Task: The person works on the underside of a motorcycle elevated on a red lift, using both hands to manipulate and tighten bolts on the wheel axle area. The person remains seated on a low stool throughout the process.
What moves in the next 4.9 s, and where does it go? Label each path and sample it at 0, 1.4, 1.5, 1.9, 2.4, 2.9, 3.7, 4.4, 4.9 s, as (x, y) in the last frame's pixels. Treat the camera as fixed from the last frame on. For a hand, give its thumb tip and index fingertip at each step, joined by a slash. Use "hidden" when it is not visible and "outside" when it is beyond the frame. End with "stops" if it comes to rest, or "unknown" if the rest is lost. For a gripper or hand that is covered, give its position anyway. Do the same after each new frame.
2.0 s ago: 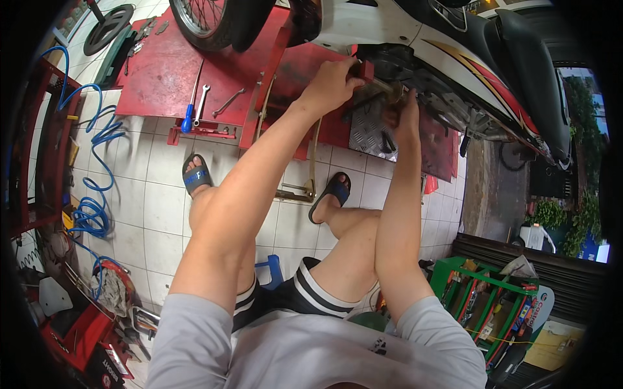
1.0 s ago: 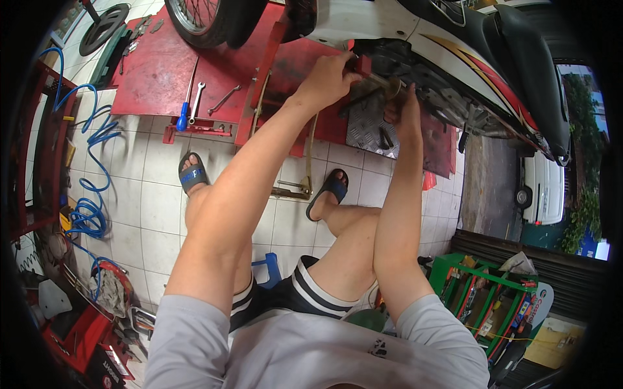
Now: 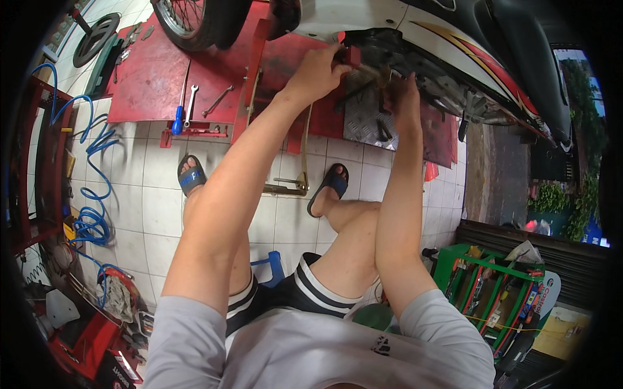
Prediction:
threaded metal clamp screw with handwheel: (373, 71) (371, 72) (369, 71) (372, 73) (365, 67) (361, 65) (353, 65) (355, 66) (361, 68)
left hand: (349, 66)/(345, 46) (348, 67)/(347, 47) (347, 68)/(344, 48) (361, 74)/(377, 62) (359, 68)/(364, 49) (352, 61)/(362, 36) (342, 68)/(347, 46) (342, 69)/(346, 47) (347, 70)/(351, 48)
right hand: (411, 73)/(383, 82) (405, 81)/(379, 108) (410, 80)/(383, 95) (403, 70)/(385, 71) (401, 69)/(382, 68) (395, 63)/(377, 55) (391, 68)/(368, 71) (387, 64)/(365, 68) (407, 68)/(391, 59)

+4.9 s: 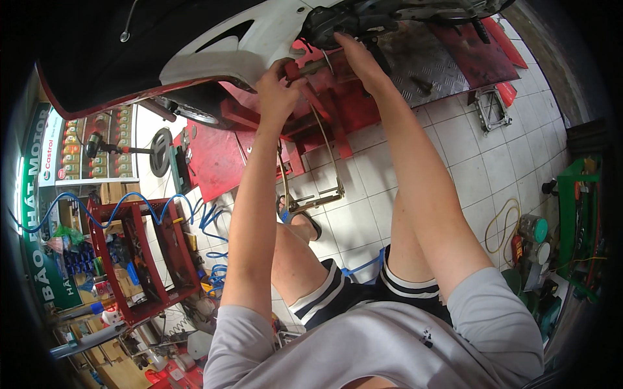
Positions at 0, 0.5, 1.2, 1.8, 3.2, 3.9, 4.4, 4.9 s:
left hand: (304, 80)/(292, 62) (303, 79)/(292, 63) (301, 84)/(288, 71) (293, 82)/(291, 71) (289, 73)/(282, 67) (286, 73)/(281, 67) (288, 73)/(283, 65) (286, 73)/(289, 73)
right hand: (339, 33)/(335, 33) (340, 30)/(334, 29) (337, 38)/(333, 40) (340, 41)/(335, 55) (338, 39)/(329, 49) (336, 41)/(327, 52) stops

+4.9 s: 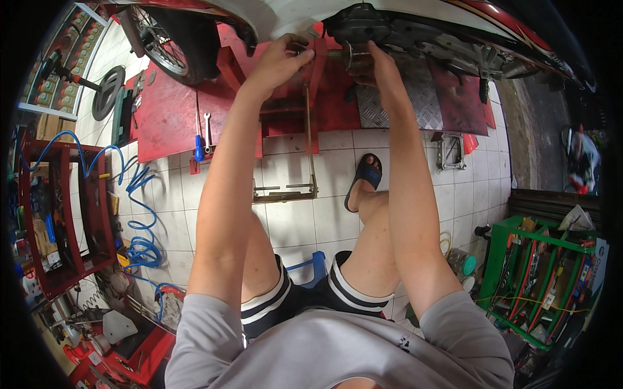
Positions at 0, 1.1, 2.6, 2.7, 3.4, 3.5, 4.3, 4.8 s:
threaded metal clamp screw with handwheel: (333, 54) (328, 54) (326, 54) (325, 54) (319, 54) stops
left hand: (307, 47)/(306, 48) (302, 45)/(286, 32) (306, 45)/(294, 32) (305, 45)/(294, 31) (305, 53)/(293, 32) (305, 57)/(295, 32) (297, 54)/(293, 36) (296, 59)/(295, 37)

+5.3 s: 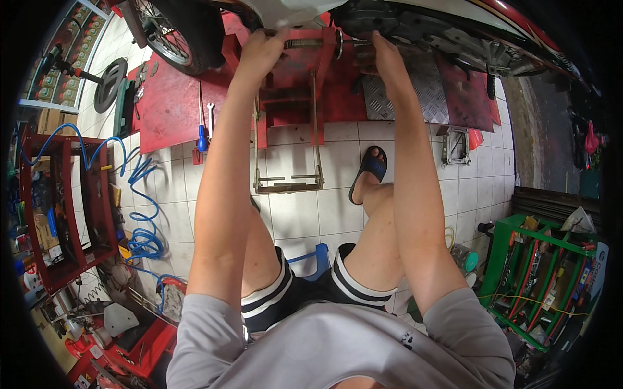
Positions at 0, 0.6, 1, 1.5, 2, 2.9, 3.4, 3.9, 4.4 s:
threaded metal clamp screw with handwheel: hidden hidden (402, 107) (411, 106) (406, 107) (253, 102) (206, 75) (195, 61) (204, 53)
left hand: (285, 30)/(282, 39) (297, 32)/(291, 31) (305, 47)/(285, 45) (303, 145)/(287, 132) (295, 144)/(283, 131) (273, 112)/(246, 71) (216, 77)/(208, 70) (198, 59)/(197, 53) (201, 52)/(205, 43)
right hand: (378, 34)/(362, 37) (380, 35)/(367, 39) (395, 89)/(394, 95) (415, 108)/(416, 99) (406, 110)/(415, 109) (282, 73)/(266, 78) (238, 67)/(225, 80) (264, 53)/(258, 52) (271, 52)/(264, 47)

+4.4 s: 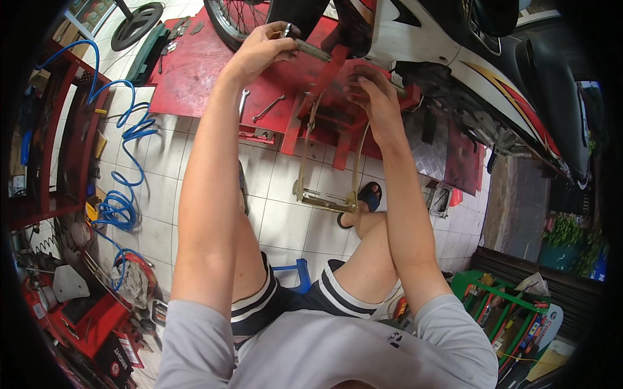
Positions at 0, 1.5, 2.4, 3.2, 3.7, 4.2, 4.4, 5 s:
threaded metal clamp screw with handwheel: (305, 46) (299, 49) (302, 49) (302, 49) (301, 50) (308, 50) (290, 48) (294, 49)
left hand: (295, 41)/(297, 34) (288, 47)/(290, 45) (299, 42)/(299, 42) (302, 41)/(304, 44) (306, 41)/(305, 45) (286, 45)/(297, 53) (267, 23)/(273, 48) (272, 29)/(277, 32)
right hand: (361, 79)/(354, 70) (344, 93)/(340, 82) (332, 89)/(341, 61) (335, 89)/(341, 65) (340, 87)/(336, 76) (344, 87)/(340, 75) (337, 88)/(332, 75) (338, 91)/(333, 79)

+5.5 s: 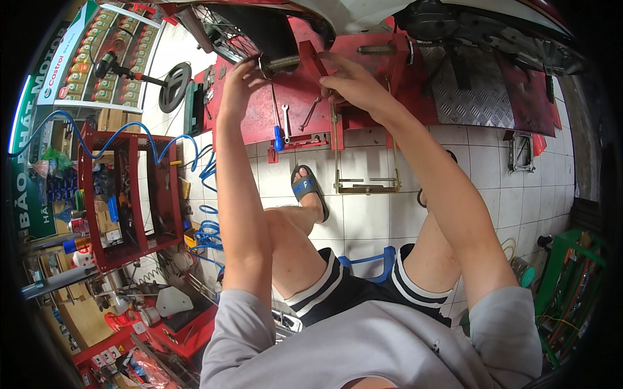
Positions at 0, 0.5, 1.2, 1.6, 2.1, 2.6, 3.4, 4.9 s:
left hand: (250, 59)/(264, 58) (244, 56)/(264, 55) (223, 52)/(247, 44) (224, 51)/(243, 41) (239, 52)/(258, 47) (234, 58)/(251, 50) (232, 57)/(250, 48) (238, 56)/(255, 49)
right hand: (322, 80)/(319, 58) (317, 79)/(316, 58) (316, 79)/(318, 57) (319, 80)/(320, 57) (311, 76)/(321, 47) (307, 76)/(313, 51) (306, 79)/(312, 54) (303, 79)/(309, 63)

